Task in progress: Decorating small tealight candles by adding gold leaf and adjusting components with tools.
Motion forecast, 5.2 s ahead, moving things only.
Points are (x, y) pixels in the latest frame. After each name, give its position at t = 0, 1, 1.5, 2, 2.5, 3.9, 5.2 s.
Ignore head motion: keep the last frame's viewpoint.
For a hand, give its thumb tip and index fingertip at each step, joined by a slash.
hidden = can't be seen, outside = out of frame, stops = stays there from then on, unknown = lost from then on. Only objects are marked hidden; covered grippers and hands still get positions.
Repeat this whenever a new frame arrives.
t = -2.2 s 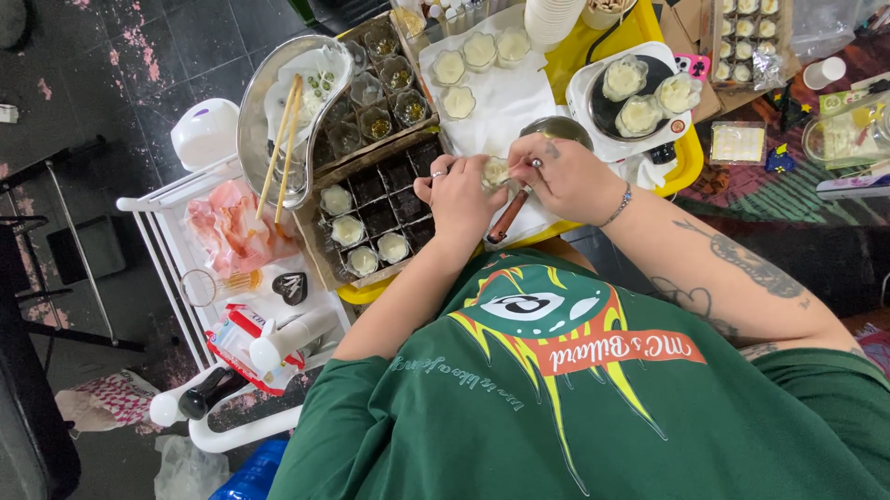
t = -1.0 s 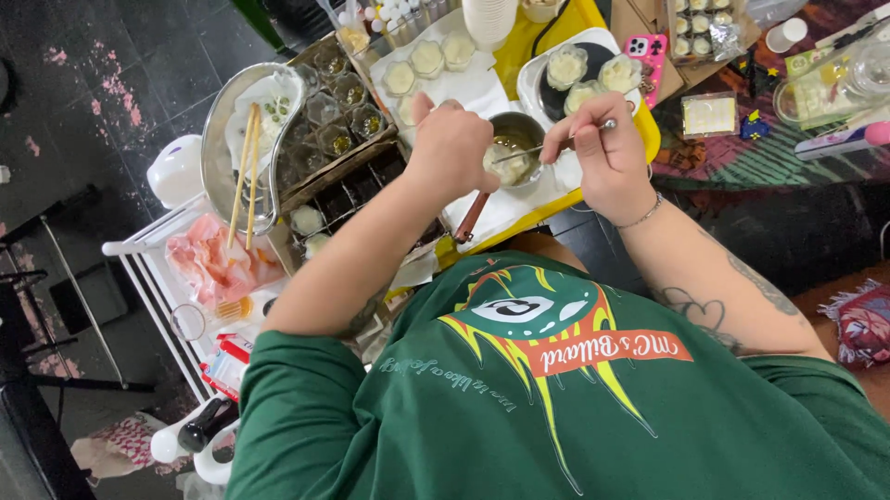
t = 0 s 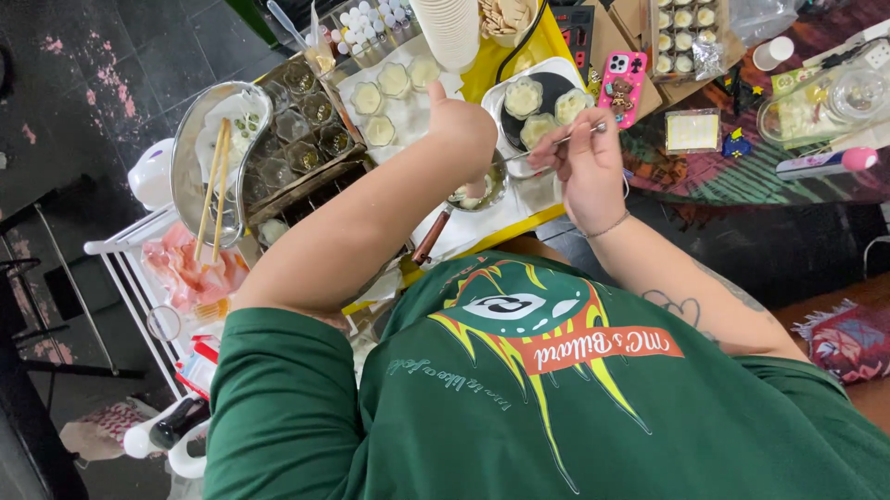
thin metal stirring tool: (548, 144) (546, 135) (539, 139) (538, 156) (516, 182) (512, 194) (513, 196)
flower-shaped glass candle cup: (469, 190) (474, 194) (476, 197) (466, 197) (455, 197) (436, 192) (529, 97)
left hand: (462, 197)/(460, 157) (466, 203)/(471, 168) (463, 206)/(466, 168) (442, 214)/(437, 185) (438, 228)/(428, 196) (433, 220)/(435, 175) (517, 116)/(530, 75)
right hand: (587, 121)/(579, 125) (581, 109)/(574, 111) (566, 109)/(560, 114) (573, 130)/(571, 131) (536, 173)/(524, 182) (540, 200)/(529, 209) (534, 205)/(525, 213)

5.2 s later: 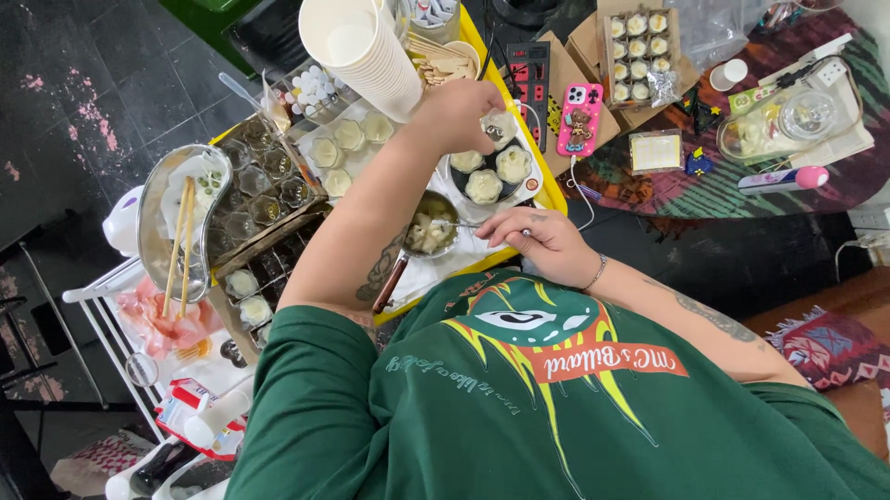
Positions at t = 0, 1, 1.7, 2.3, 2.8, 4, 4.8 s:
thin metal stirring tool: (484, 228) (483, 228) (484, 230) (489, 231) (490, 231) (469, 220) (418, 221)
flower-shaped glass candle cup: (466, 158) (466, 158) (466, 152) (468, 155) (464, 155) (379, 246) (370, 253)
left hand: (487, 147)/(497, 107) (489, 147)/(492, 104) (461, 180)/(465, 134) (461, 179)/(462, 136) (461, 178)/(461, 136) (412, 251)/(389, 227) (414, 256)/(393, 228)
right hand: (504, 236)/(496, 244) (504, 235)/(495, 245) (504, 236)/(497, 246) (507, 238)/(499, 246) (509, 238)/(501, 247) (514, 211)/(504, 213) (416, 225)/(415, 226)

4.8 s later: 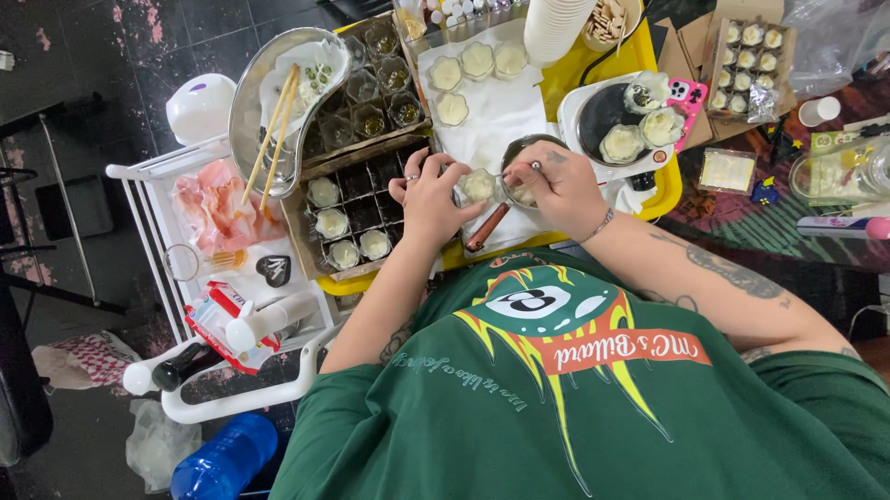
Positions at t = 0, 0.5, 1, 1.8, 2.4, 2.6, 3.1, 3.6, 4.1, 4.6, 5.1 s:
thin metal stirring tool: (517, 171) (497, 204) (493, 208) (551, 172) (570, 159) (565, 164) (569, 165) (564, 170) (577, 190) (572, 199) (577, 198)
flower-shaped glass candle cup: (476, 186) (475, 187) (477, 185) (489, 187) (475, 186) (476, 190) (477, 185) (484, 188) (531, 121) (567, 109) (573, 113)
left hand: (482, 210)/(469, 177) (480, 206)/(467, 178) (478, 208)/(466, 177) (495, 206)/(478, 173) (494, 198)/(483, 155) (488, 194)/(485, 162) (489, 193)/(489, 151) (483, 203)/(477, 157) (534, 150)/(515, 116) (560, 137)/(566, 92) (552, 163)/(570, 87)
right hand: (514, 173)/(512, 175) (497, 204)/(498, 202) (493, 222)/(489, 215) (587, 152)/(576, 166) (617, 144)/(601, 154) (615, 146)/(600, 158) (623, 149)/(606, 160) (597, 166)/(585, 174) (607, 196)/(595, 202) (606, 205)/(597, 212) (615, 202)/(604, 211)

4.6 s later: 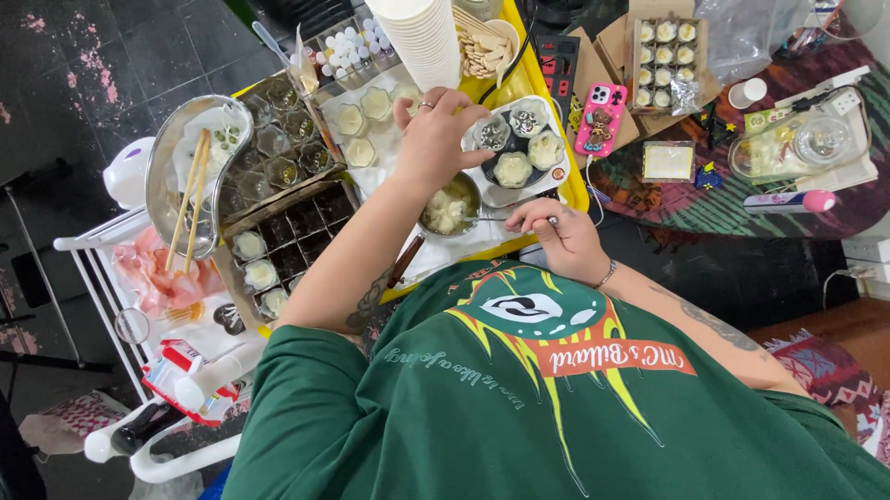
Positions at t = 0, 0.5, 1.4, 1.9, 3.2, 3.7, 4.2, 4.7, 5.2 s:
thin metal stirring tool: (503, 219) (508, 218) (516, 218) (510, 213) (392, 219) (401, 211) (400, 234) (399, 217) (450, 206)
flower-shaped glass candle cup: (512, 169) (512, 169) (516, 170) (387, 209) (369, 234) (363, 234) (368, 232) (370, 231) (381, 230)
left hand: (487, 160)/(485, 118) (481, 187)/(483, 115) (503, 201)/(504, 167) (403, 232)/(390, 200) (404, 243)/(383, 214) (399, 242)/(378, 217) (402, 241)/(384, 218) (406, 237)/(382, 215) (416, 233)/(396, 207)
right hand: (534, 222)/(529, 228) (542, 218)/(536, 226) (542, 217)/(536, 227) (544, 211)/(536, 220) (395, 217)/(393, 217) (398, 214)/(399, 213) (400, 243)/(399, 240) (407, 215)/(407, 219) (481, 193)/(478, 202)

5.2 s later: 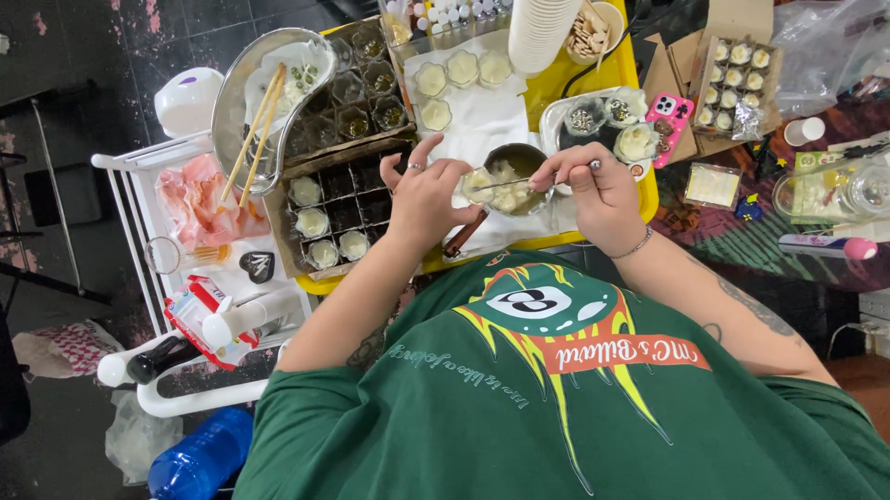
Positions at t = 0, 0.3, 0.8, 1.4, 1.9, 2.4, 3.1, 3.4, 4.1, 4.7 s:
thin metal stirring tool: (534, 178) (557, 168) (571, 159) (571, 165) (593, 174) (578, 210) (579, 217) stops
flower-shaped glass candle cup: (476, 186) (493, 171) (493, 180) (492, 183) (496, 192) (526, 182) (576, 166) (584, 161) stops
left hand: (479, 203)/(466, 173) (486, 196)/(470, 162) (494, 194)/(488, 152) (494, 193)/(489, 152) (488, 207)/(485, 162) (493, 222)/(480, 187) (555, 193)/(565, 154) (562, 184)/(572, 148) (562, 192)/(582, 145) (566, 188)/(580, 150)
right hand: (573, 169)/(562, 179) (606, 164)/(591, 169) (622, 146)/(605, 157) (622, 150)/(604, 160) (644, 172)/(630, 178) (605, 222)/(598, 223) (607, 232)/(598, 234) (599, 236)/(591, 235) stops

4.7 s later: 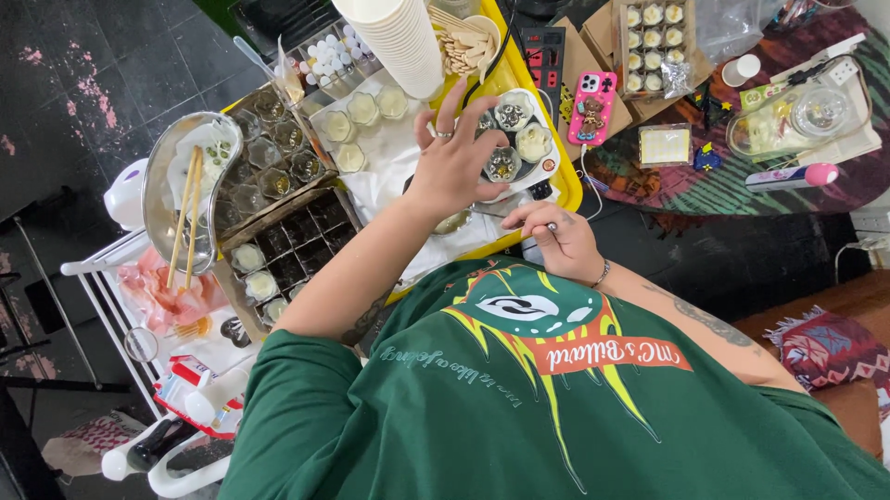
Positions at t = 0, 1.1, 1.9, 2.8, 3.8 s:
flower-shaped glass candle cup: (533, 142) (533, 142) (547, 139) (552, 139) (388, 214)
left hand: (501, 191)/(500, 153) (464, 148)/(469, 115) (525, 162)/(527, 130) (531, 162)/(530, 127) (397, 236)/(377, 199)
right hand: (532, 231)/(528, 232) (533, 229)/(529, 232) (530, 228)/(527, 233) (533, 228)/(526, 233) (537, 208)/(529, 213)

